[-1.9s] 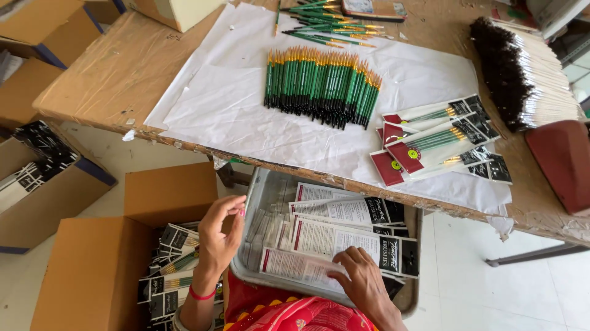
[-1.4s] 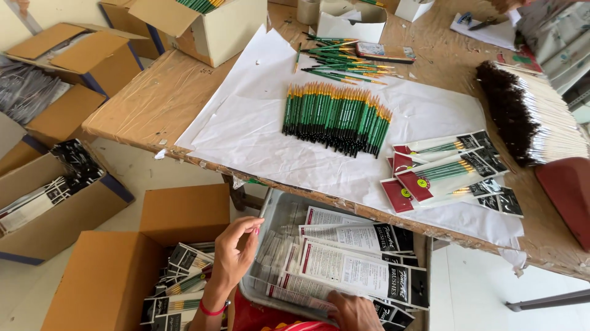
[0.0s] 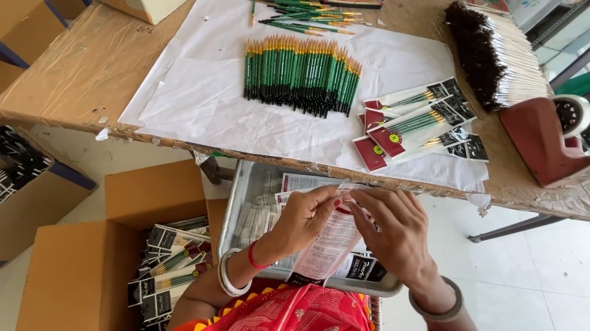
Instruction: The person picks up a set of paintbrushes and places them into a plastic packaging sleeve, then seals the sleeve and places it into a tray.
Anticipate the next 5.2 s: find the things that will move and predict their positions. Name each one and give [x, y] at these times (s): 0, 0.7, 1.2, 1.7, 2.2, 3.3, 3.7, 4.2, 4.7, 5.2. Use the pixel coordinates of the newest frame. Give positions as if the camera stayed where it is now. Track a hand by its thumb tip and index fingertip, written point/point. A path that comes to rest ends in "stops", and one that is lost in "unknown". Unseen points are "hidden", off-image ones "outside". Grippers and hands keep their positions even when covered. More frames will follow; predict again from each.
paintbrush pack in plastic sleeve: [324, 245] [331, 254] [327, 261] [322, 258] [473, 262] [407, 123] stops
paintbrush pack in plastic sleeve: [355, 265] [355, 265] [355, 265] [355, 265] [355, 265] [334, 243] [336, 242] [336, 253] [330, 242] [329, 248]
left hand: [338, 201]/[344, 198] [326, 219]/[337, 200] [320, 232]/[322, 227] [311, 239]/[309, 232] [282, 233]/[281, 233] [324, 237]/[331, 213] [332, 216]/[342, 213] [340, 233]/[349, 226] [323, 220]/[330, 201] [310, 233]/[320, 230]
right hand: [359, 204]/[362, 191] [464, 220]/[459, 207] [376, 233]/[371, 231] [353, 244]/[355, 239] [421, 238]/[411, 219] [323, 262]/[329, 243] [373, 224]/[398, 212] [350, 222]/[351, 209] [373, 227]/[371, 210] [365, 234]/[364, 235]

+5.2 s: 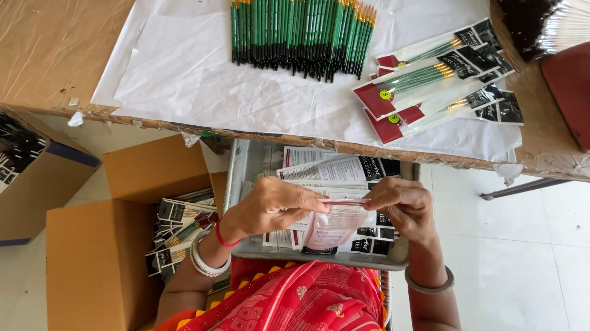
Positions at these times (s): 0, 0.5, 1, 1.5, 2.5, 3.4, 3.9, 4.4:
paintbrush pack in plastic sleeve: [332, 225] [330, 221] [444, 223] [446, 13] outside stops
paintbrush pack in plastic sleeve: hidden hidden [366, 194] [366, 194] [366, 194] [362, 202] [335, 211] [348, 215]
left hand: [310, 206]/[321, 204] [317, 208]/[316, 195] [305, 203]/[309, 198] [314, 188]/[318, 181] [274, 182]/[278, 172] [298, 193]/[305, 166] [344, 179]/[356, 170] [347, 206]/[361, 179]
right hand: [373, 204]/[371, 205] [352, 212]/[361, 204] [430, 220]/[420, 214] [453, 119]/[433, 102] [402, 174]/[395, 164] [360, 213]/[370, 191] [367, 182]/[365, 173] [479, 173]/[470, 163]

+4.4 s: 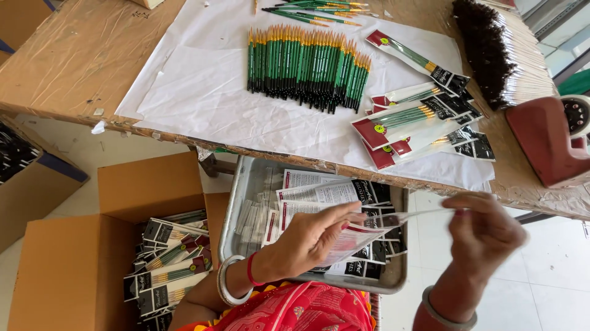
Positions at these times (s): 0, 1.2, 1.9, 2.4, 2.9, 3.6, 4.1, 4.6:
paintbrush pack in plastic sleeve: [348, 241] [321, 244] [490, 165] [462, 134] stops
paintbrush pack in plastic sleeve: hidden hidden [345, 219] [345, 219] [345, 219] [330, 218] [356, 224] [350, 243]
left hand: [349, 230]/[363, 206] [318, 228]/[318, 218] [288, 230]/[289, 230] [289, 227]/[292, 225] [281, 225]/[285, 219] [279, 209]/[282, 206] [347, 210]/[343, 167] [363, 204]/[376, 189]
right hand: [461, 206]/[453, 198] [350, 226]/[355, 221] [481, 192]/[500, 173] unknown

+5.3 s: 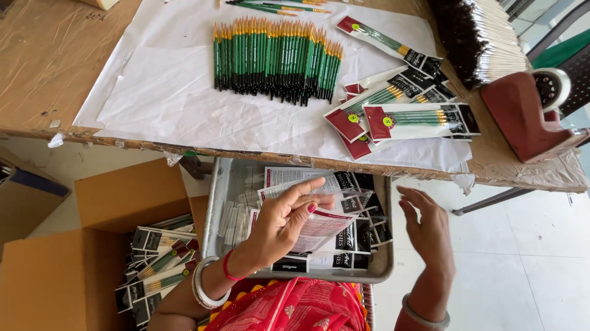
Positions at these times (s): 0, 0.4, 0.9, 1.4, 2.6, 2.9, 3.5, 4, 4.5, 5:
paintbrush pack in plastic sleeve: [318, 230] [313, 232] [301, 235] [297, 233] [397, 113] stops
paintbrush pack in plastic sleeve: hidden hidden hidden hidden [300, 234] [304, 224] [315, 232] [323, 233] [323, 233] [317, 238]
left hand: [313, 204]/[322, 179] [305, 214]/[307, 207] [285, 222]/[295, 218] [280, 226]/[284, 213] [230, 211]/[236, 209] [253, 205]/[257, 185] [321, 193]/[329, 174] [317, 208]/[328, 179] [313, 209]/[315, 203] [294, 216]/[305, 213]
right hand: [404, 201]/[401, 189] [352, 212]/[354, 211] [352, 222]/[339, 219] [317, 238]/[321, 216] [312, 243]/[311, 218] [307, 248]/[310, 234] [333, 193]/[330, 174] [433, 185]/[431, 178] [360, 209]/[360, 208] [359, 216]/[351, 217]

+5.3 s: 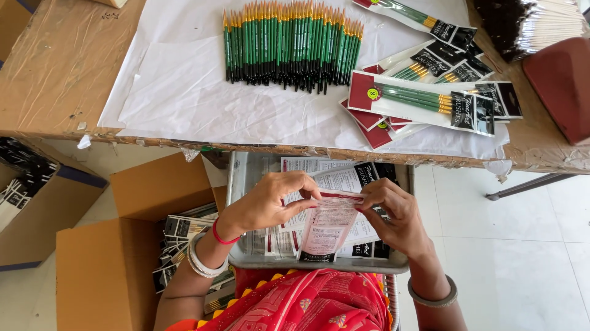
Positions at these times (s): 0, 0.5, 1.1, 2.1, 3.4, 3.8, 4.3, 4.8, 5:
paintbrush pack in plastic sleeve: [329, 225] [483, 217] [403, 86] stops
paintbrush pack in plastic sleeve: [339, 179] [339, 179] [322, 186] [326, 214] [337, 222] [330, 224] [325, 220] [454, 236] [409, 98]
left hand: [317, 207]/[314, 196] [272, 209]/[274, 211] [251, 206]/[250, 205] [335, 179]/[347, 174] [320, 203]/[319, 198] [305, 213]/[315, 212] [315, 206]/[310, 198] [259, 187]/[262, 186] [255, 197]/[259, 196]
right hand: [362, 210]/[367, 204] [418, 186]/[414, 176] [321, 201]/[315, 164] [369, 191]/[389, 173] [373, 202]/[370, 200] [368, 212]/[363, 211] [355, 204]/[361, 199] [375, 233]/[373, 228] [419, 167]/[414, 154]

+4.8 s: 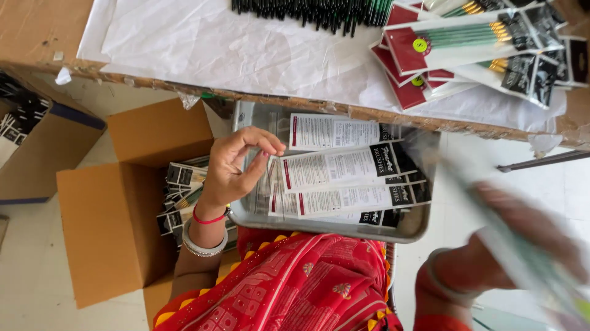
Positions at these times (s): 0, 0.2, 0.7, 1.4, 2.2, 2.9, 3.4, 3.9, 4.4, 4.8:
paintbrush pack in plastic sleeve: [507, 239] [491, 57] outside outside outside outside outside outside hidden hidden
paintbrush pack in plastic sleeve: [346, 132] [346, 132] [336, 149] [361, 198] [358, 203] [353, 213] [346, 206] [563, 165] [486, 59] outside
paintbrush pack in plastic sleeve: [346, 165] [346, 165] [346, 165] [346, 165] [346, 165] [346, 165] [346, 165] [346, 165] [343, 171] [335, 177]
left hand: [270, 155]/[274, 155] [265, 165]/[269, 164] [251, 163]/[255, 163] [349, 162]/[359, 153] [364, 169]/[386, 147] [342, 181]/[352, 176] [336, 185]/[333, 177] [287, 184]/[285, 187] [270, 183]/[271, 183] [252, 166]/[254, 165]
right hand: [394, 214]/[392, 209] [463, 147]/[460, 131] [330, 150]/[334, 126] [356, 207]/[370, 173] [515, 144]/[515, 134] [406, 182]/[405, 181] [390, 189]/[390, 190] [512, 149]/[506, 126] [339, 184]/[340, 159] [350, 184]/[348, 176]

